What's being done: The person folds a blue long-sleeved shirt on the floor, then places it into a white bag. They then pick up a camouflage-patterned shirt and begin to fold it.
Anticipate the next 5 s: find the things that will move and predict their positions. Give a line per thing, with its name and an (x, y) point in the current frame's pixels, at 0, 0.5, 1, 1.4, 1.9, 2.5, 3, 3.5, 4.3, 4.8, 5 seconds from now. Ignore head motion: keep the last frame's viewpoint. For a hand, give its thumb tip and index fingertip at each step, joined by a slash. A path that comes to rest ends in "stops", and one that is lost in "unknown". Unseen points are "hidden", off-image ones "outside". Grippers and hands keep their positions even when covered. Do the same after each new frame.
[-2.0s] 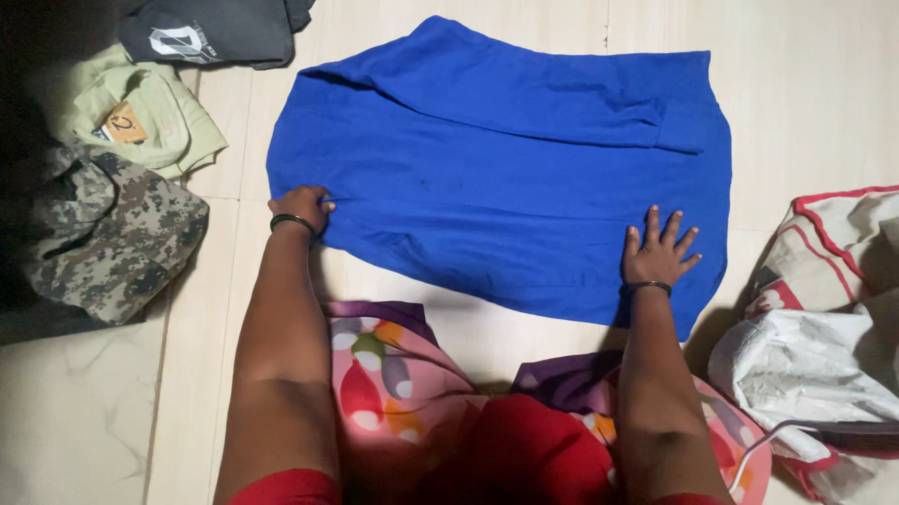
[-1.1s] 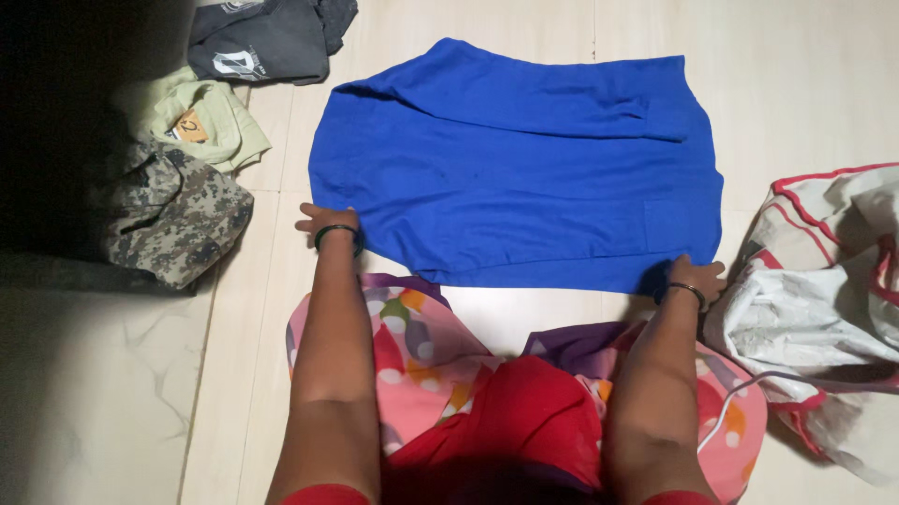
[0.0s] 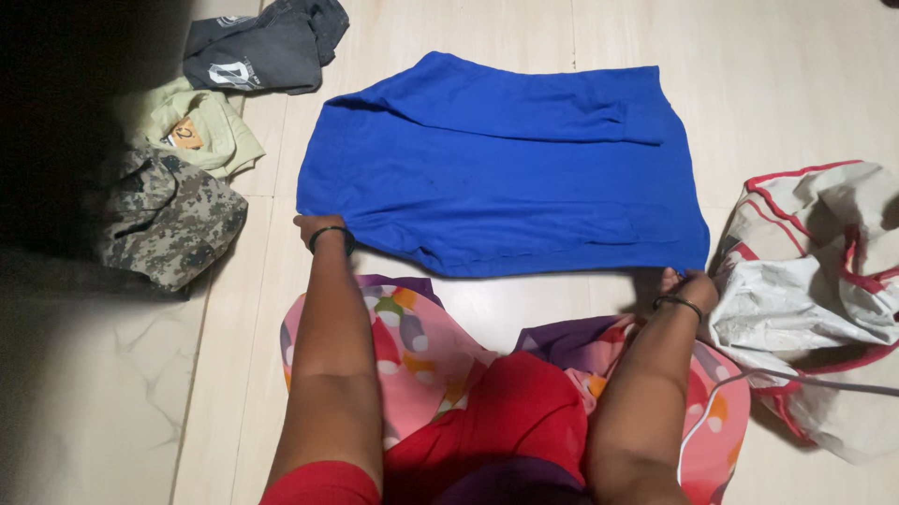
blue long-sleeved shirt: (500, 171) (483, 176) (488, 180) (485, 183) (486, 183) (482, 184) (480, 193) (479, 207) (484, 225) (491, 232) (493, 239)
left hand: (333, 220)/(307, 222) (308, 219)/(253, 201) (319, 186)/(301, 177) (320, 178)/(310, 181) (326, 178)/(311, 180) (414, 218)/(402, 184) (416, 235)/(398, 205) (405, 215)/(390, 202) (375, 172)/(376, 144) (373, 184)/(378, 179) (369, 197)/(375, 192)
right hand: (691, 262)/(686, 261) (721, 257)/(724, 251) (688, 236)/(696, 226) (666, 223)/(675, 213) (643, 220)/(675, 199) (624, 224)/(649, 218) (619, 227)/(646, 219) (646, 218)/(671, 216) (635, 152)/(635, 142) (672, 216)/(669, 207) (677, 228)/(676, 228)

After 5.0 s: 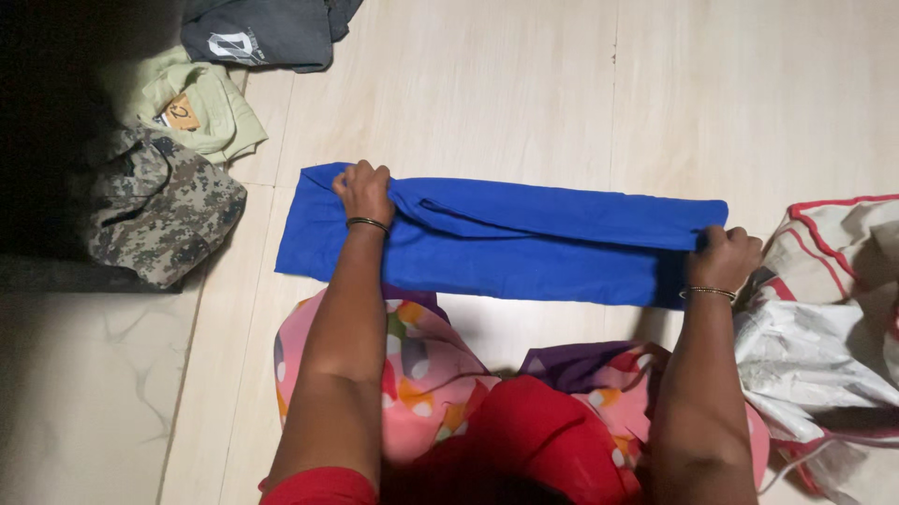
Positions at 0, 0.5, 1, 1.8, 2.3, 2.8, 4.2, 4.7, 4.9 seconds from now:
blue long-sleeved shirt: (508, 241) (504, 252) (500, 241) (495, 235) (504, 236) (501, 239) (461, 224) stops
left hand: (379, 189)/(386, 184) (405, 221)/(403, 200) (472, 259)/(463, 221) (477, 257)/(472, 220) (481, 264)/(479, 227) (485, 260)/(480, 220) (489, 283)/(480, 245) unknown
right hand: (706, 241)/(705, 240) (696, 272)/(712, 263) (648, 237)/(669, 220) (685, 236)/(697, 240) (688, 235)/(734, 245) (678, 241)/(707, 245) (534, 237)/(548, 209) (587, 218)/(602, 196) (619, 226)/(647, 224)

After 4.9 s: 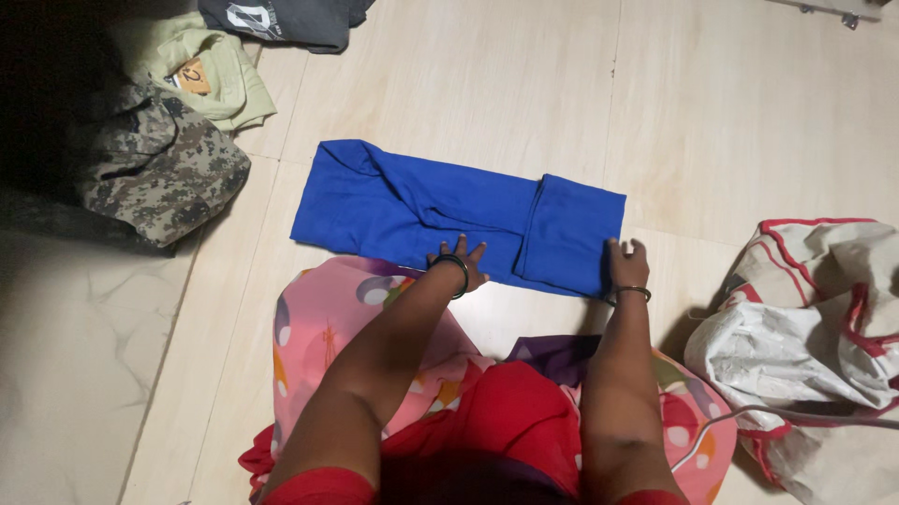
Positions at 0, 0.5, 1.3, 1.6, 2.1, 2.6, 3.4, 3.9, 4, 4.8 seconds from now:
blue long-sleeved shirt: (464, 219) (498, 232) (470, 230) (470, 230) (474, 227) (480, 226) (511, 229) (551, 283) (555, 287) (522, 274)
left hand: (488, 277)/(482, 241) (508, 268)/(503, 235) (519, 265)/(508, 241) (503, 259)/(492, 248) (525, 311)/(528, 261) (516, 333)/(542, 264) (520, 265)/(522, 252) (524, 287)/(534, 280) (522, 280)/(529, 273) (483, 256)/(457, 240)
right hand: (610, 236)/(634, 238) (622, 270)/(657, 250) (533, 239)/(538, 222) (498, 244)/(506, 216) (536, 235)/(551, 211) (559, 259)/(569, 252) (590, 276)/(623, 252) (594, 297)/(601, 271) (594, 290)/(596, 272) (559, 250)/(581, 248)

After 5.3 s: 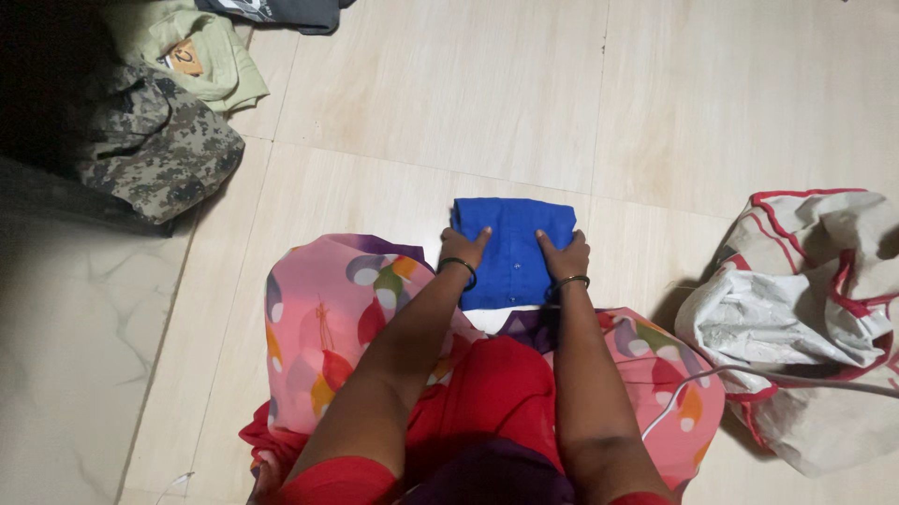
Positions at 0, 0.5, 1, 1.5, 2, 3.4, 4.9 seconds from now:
blue long-sleeved shirt: (514, 251) (545, 206) (531, 216) (528, 220) (533, 222) (523, 231) (527, 229)
left hand: (490, 231)/(447, 237) (503, 239)/(492, 193) (483, 216)/(469, 224) (494, 215)/(476, 220) (493, 208)/(487, 207) (482, 236)/(474, 208) (478, 229)/(467, 200)
right hand: (538, 236)/(577, 235) (594, 224)/(600, 201) (597, 221)/(601, 225) (563, 231)/(592, 234) (587, 218)/(595, 218) (566, 214)/(578, 195) (576, 220)/(574, 229)

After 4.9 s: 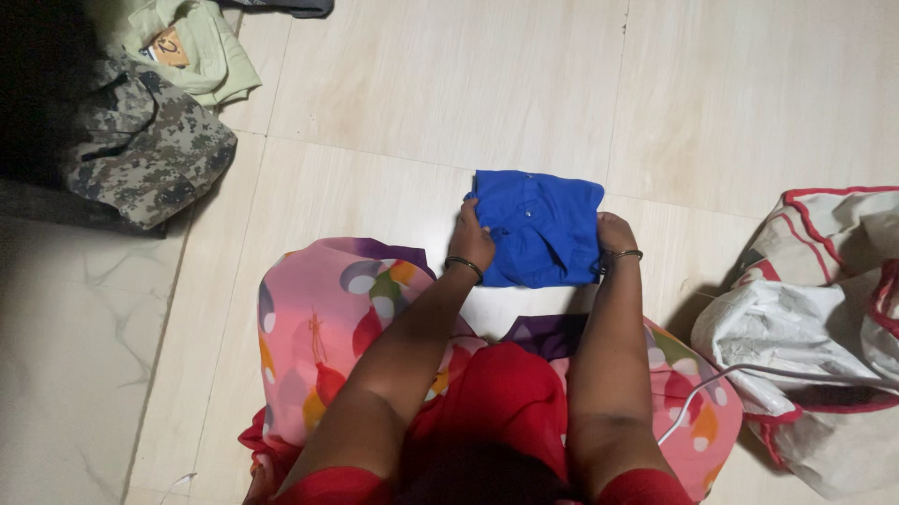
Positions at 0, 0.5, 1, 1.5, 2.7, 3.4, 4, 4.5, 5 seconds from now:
blue long-sleeved shirt: (538, 227) (545, 229) (542, 226) (539, 227) (538, 233) (540, 251) (492, 248) (506, 261) (508, 253)
white bag with red trim: (808, 330) (808, 330) (808, 330) (808, 330) (808, 330) (808, 330) (808, 330) (808, 330) (853, 339)
left hand: (485, 229)/(473, 199) (486, 229)/(473, 196) (499, 213)/(498, 187) (500, 220)/(492, 182) (504, 234)/(467, 219) (510, 248)/(495, 220) (523, 270)/(496, 228) (517, 285)/(481, 246) (521, 273)/(485, 232)
right hand: (592, 215)/(589, 225) (614, 200)/(607, 202) (594, 220)/(609, 208) (590, 226)/(598, 206) (563, 225)/(607, 210) (563, 243)/(597, 223) (549, 267)/(520, 247) (660, 240)/(709, 233) (837, 301)/outside

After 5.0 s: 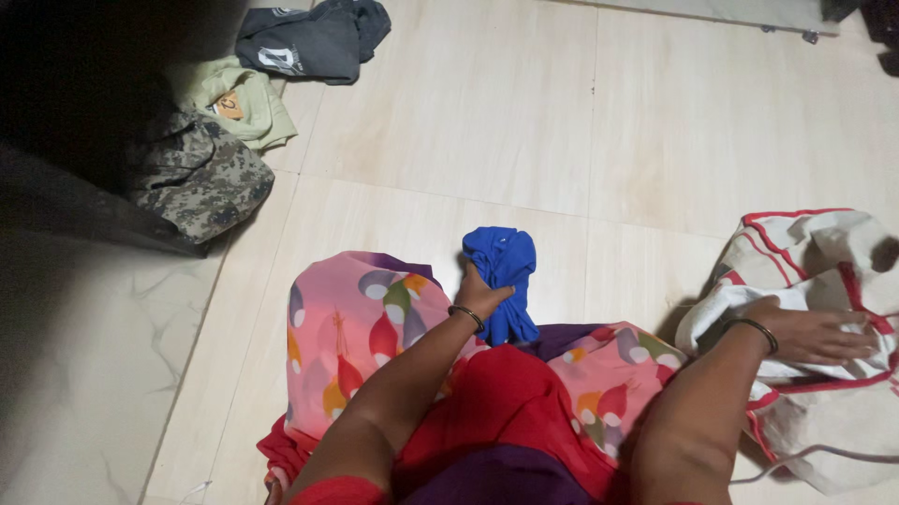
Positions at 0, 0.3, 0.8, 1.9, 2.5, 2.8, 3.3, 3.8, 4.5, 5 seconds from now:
blue long-sleeved shirt: (501, 274) (504, 274) (497, 265) (398, 244) (518, 225) (499, 259) (505, 258) (518, 274) (539, 252) (532, 246)
white bag with red trim: (804, 337) (805, 333) (804, 330) (516, 288) (499, 310) (499, 300) (503, 294) (503, 294) (515, 284) (514, 283)
left hand: (513, 290)/(481, 258) (516, 291)/(483, 264) (511, 276)/(481, 255) (405, 271)/(367, 231) (517, 235)/(502, 203) (497, 260)/(481, 232) (522, 277)/(484, 249) (510, 274)/(481, 252) (510, 243)/(500, 219) (508, 238)/(493, 210)
right hand: (789, 310)/(882, 324) (698, 275)/(772, 285) (697, 267)/(711, 261) (474, 495)/(429, 494) (497, 273)/(490, 244) (569, 260)/(591, 214) (517, 290)/(543, 254) (524, 287)/(544, 251) (587, 245)/(621, 197) (530, 263)/(548, 227)

